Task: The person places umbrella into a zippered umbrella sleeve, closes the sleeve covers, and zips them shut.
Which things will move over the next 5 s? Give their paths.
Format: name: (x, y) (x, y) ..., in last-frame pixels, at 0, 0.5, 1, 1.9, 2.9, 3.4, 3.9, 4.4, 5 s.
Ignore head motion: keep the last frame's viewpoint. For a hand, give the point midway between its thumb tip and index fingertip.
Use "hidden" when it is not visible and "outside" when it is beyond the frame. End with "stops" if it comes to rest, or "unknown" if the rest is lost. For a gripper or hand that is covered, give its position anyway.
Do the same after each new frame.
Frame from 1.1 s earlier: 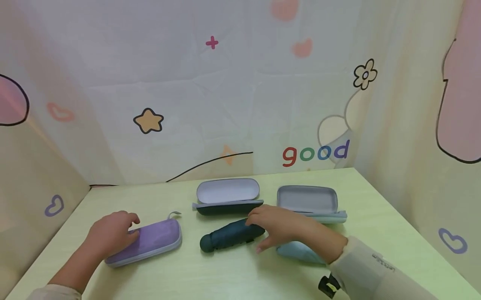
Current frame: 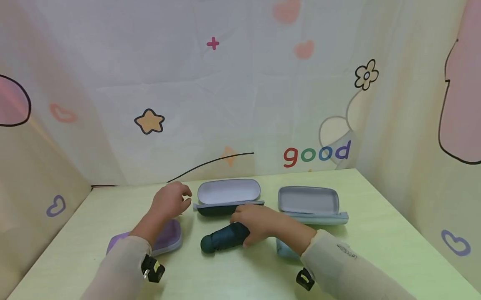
dark green folded umbrella: (233, 236) (233, 236) (233, 237) (240, 229) (235, 208) (234, 210) (235, 210) (235, 210) hidden
dark green zippered case: (229, 197) (229, 197) (229, 197) (230, 200) (236, 200) (236, 201) (236, 202) (236, 206) (237, 210)
left hand: (196, 196) (203, 182) (208, 181) (210, 181) (213, 181) (213, 183) (214, 188) (220, 192) (220, 205)
right hand: (240, 230) (237, 228) (238, 229) (245, 224) (239, 204) (240, 203) (256, 187) (259, 189) (260, 198)

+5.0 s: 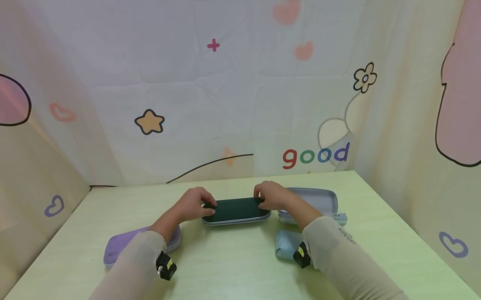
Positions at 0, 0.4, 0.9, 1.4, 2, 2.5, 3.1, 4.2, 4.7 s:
dark green zippered case: (236, 211) (236, 212) (235, 213) (235, 215) (233, 220) (226, 227) (227, 215) (225, 219) (228, 224)
left hand: (219, 206) (224, 203) (228, 204) (227, 209) (223, 211) (214, 211) (212, 183) (218, 199) (221, 201)
right hand: (259, 199) (259, 201) (259, 204) (261, 206) (250, 205) (235, 222) (234, 210) (240, 198) (240, 202)

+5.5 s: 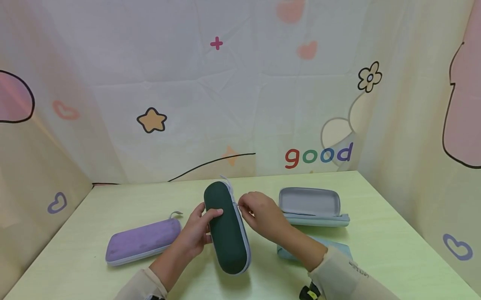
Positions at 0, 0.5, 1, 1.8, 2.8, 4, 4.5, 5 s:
dark green zippered case: (227, 227) (221, 220) (212, 212) (203, 205) (211, 200) (216, 199) (223, 199) (232, 201)
left hand: (222, 200) (216, 196) (204, 190) (191, 189) (188, 184) (192, 190) (197, 192) (214, 194)
right hand: (243, 204) (242, 211) (243, 214) (244, 218) (257, 205) stops

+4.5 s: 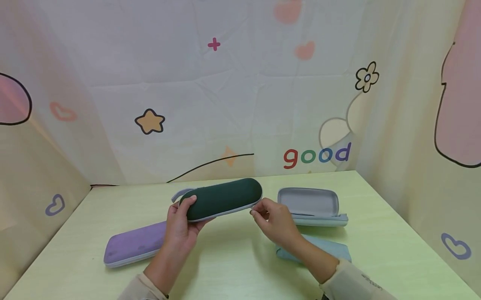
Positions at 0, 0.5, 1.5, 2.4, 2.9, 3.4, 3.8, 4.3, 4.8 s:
dark green zippered case: (221, 200) (231, 202) (245, 204) (240, 231) (233, 222) (224, 216) (217, 210) (211, 205) (208, 206)
left hand: (196, 193) (213, 195) (220, 196) (228, 199) (219, 196) (210, 192) (203, 190) (195, 190) (193, 193)
right hand: (254, 209) (253, 208) (267, 197) (254, 206) (251, 211) (252, 214) (252, 216) (251, 219) (249, 222)

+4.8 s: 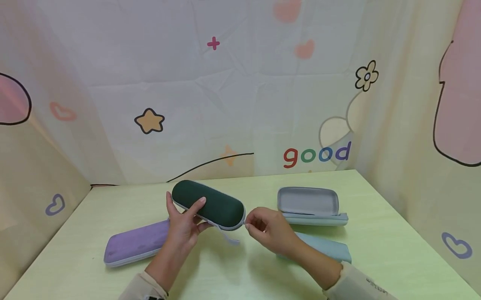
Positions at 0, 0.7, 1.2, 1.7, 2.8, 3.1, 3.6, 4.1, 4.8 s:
dark green zippered case: (208, 205) (216, 201) (218, 202) (218, 199) (223, 207) (221, 210) (222, 217) (226, 218) (226, 224)
left hand: (192, 192) (188, 189) (195, 194) (196, 194) (203, 202) (202, 204) (208, 207) (212, 208) (210, 218)
right hand: (249, 221) (263, 205) (268, 204) (265, 206) (262, 217) (268, 216) (281, 223) (294, 223) (303, 232)

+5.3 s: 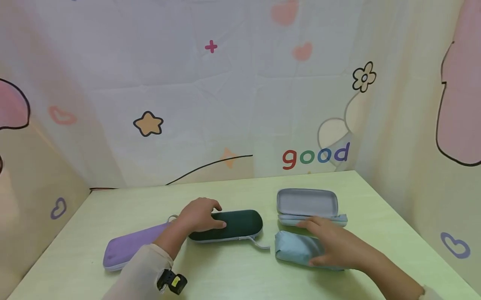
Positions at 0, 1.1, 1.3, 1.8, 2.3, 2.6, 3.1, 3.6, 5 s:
light blue folded umbrella: (311, 251) (310, 250) (311, 251) (315, 253) (320, 256) (322, 246) (321, 225) (310, 224) (311, 224)
left hand: (227, 214) (284, 188) (284, 191) (280, 195) (283, 193) stops
right hand: (301, 238) (297, 242) (297, 241) (300, 245) (304, 248) (310, 241) (311, 220) (300, 219) (321, 211)

